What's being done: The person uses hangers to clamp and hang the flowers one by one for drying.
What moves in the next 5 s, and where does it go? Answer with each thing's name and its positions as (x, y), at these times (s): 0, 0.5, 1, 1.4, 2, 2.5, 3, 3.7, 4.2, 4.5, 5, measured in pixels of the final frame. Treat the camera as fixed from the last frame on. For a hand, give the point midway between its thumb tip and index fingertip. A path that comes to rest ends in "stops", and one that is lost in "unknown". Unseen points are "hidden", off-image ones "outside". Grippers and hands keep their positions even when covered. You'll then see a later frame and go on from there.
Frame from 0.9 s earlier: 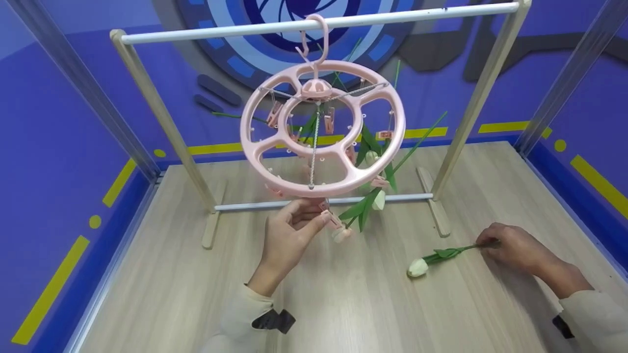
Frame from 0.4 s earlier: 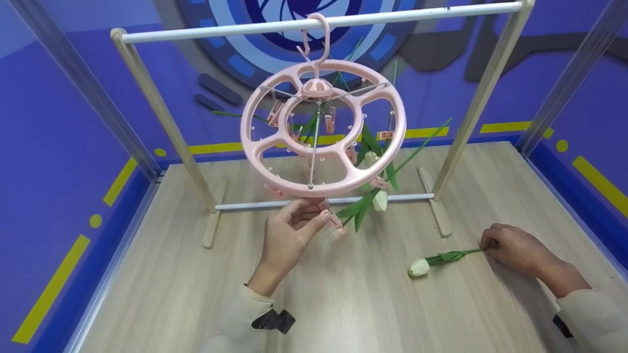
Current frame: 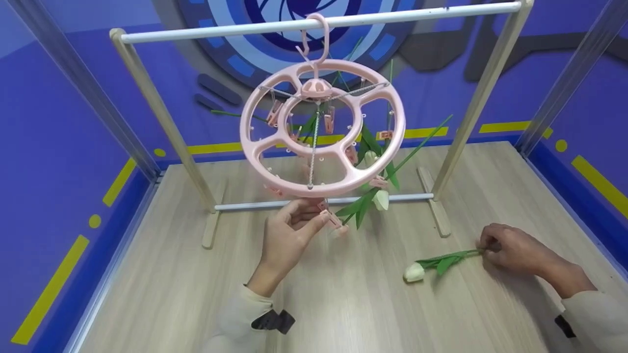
white tulip with green stem: (463, 255) (455, 242) (441, 233) (418, 231) (385, 225) (363, 225) (355, 224) (353, 224) (353, 224) (352, 223) (345, 216)
left hand: (329, 212) (330, 212) (331, 211) (332, 211) (337, 211) (339, 211) (342, 211) (341, 210) (341, 210) (341, 209) (331, 207)
right hand: (488, 255) (477, 244) (462, 237) (443, 234) (407, 226) (386, 224) (373, 224) (368, 224) (367, 225) (367, 224) (390, 211)

